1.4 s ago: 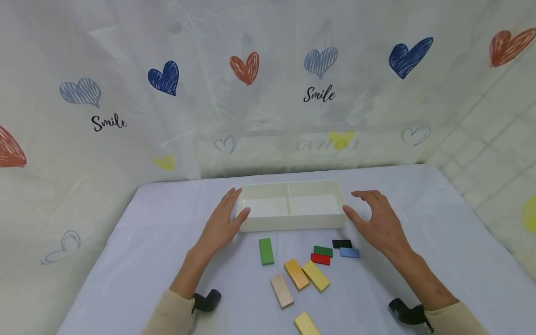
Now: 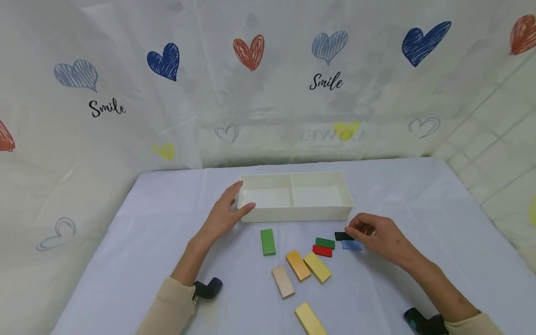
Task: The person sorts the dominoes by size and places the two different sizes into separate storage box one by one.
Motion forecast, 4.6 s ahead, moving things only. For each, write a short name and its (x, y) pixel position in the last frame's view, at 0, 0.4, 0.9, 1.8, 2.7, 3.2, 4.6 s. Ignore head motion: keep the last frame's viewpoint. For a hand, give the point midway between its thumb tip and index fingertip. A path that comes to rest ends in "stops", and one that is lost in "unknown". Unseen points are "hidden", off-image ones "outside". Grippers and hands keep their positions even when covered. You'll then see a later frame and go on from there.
small blue domino: (352, 245) (352, 245) (350, 243) (350, 244) (350, 236) (350, 232) (347, 208)
right hand: (354, 234) (352, 239) (351, 246) (354, 244) (353, 239) (354, 236) (351, 212)

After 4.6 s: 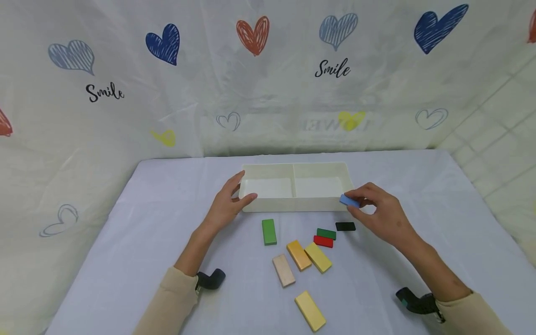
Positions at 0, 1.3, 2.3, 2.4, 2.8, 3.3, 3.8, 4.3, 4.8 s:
small blue domino: (350, 201) (342, 184) (333, 178) (332, 178) (327, 178) (320, 176) (318, 175) stops
right hand: (355, 204) (346, 185) (338, 181) (337, 181) (332, 180) (325, 178) (323, 176) stops

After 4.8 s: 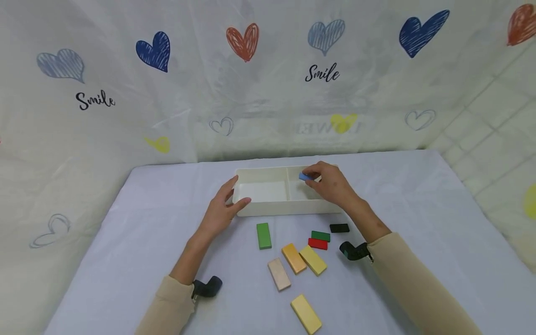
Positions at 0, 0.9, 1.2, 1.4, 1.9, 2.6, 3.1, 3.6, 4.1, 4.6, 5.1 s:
right hand: (312, 179) (311, 180) (312, 180) (313, 181) (317, 183) (324, 188) (327, 191) (328, 194) (330, 197) (334, 204) (339, 208)

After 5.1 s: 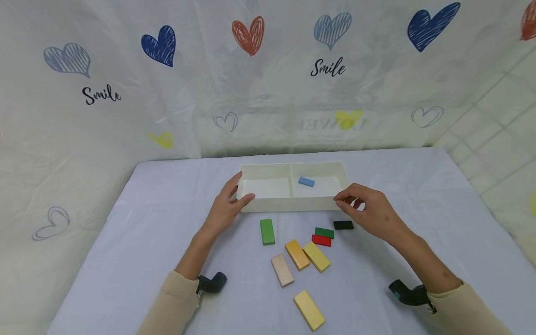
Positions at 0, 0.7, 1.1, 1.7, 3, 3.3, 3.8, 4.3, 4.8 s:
small black domino: (343, 225) (343, 225) (343, 225) (342, 225) (340, 226) (339, 225) (338, 221) (337, 215) (338, 204)
right hand: (344, 205) (350, 214) (353, 219) (354, 224) (351, 231) (351, 230) (351, 226) (349, 221) (349, 211)

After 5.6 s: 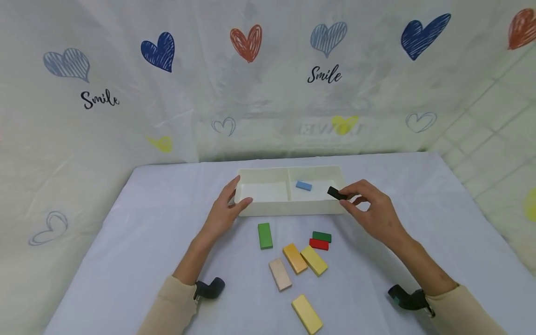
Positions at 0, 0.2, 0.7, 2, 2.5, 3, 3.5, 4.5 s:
small black domino: (337, 194) (336, 193) (335, 187) (330, 177) (328, 173) (325, 172) (322, 184) (322, 184)
right hand: (348, 200) (348, 198) (348, 192) (342, 181) (339, 178) (337, 175) (336, 174) (338, 180)

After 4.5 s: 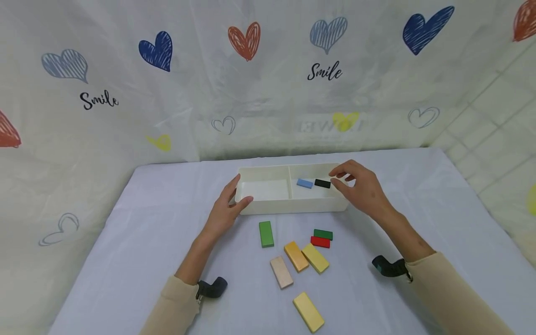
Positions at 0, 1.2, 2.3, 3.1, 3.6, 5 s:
right hand: (339, 179) (342, 194) (342, 209) (338, 225) (336, 233) (328, 237)

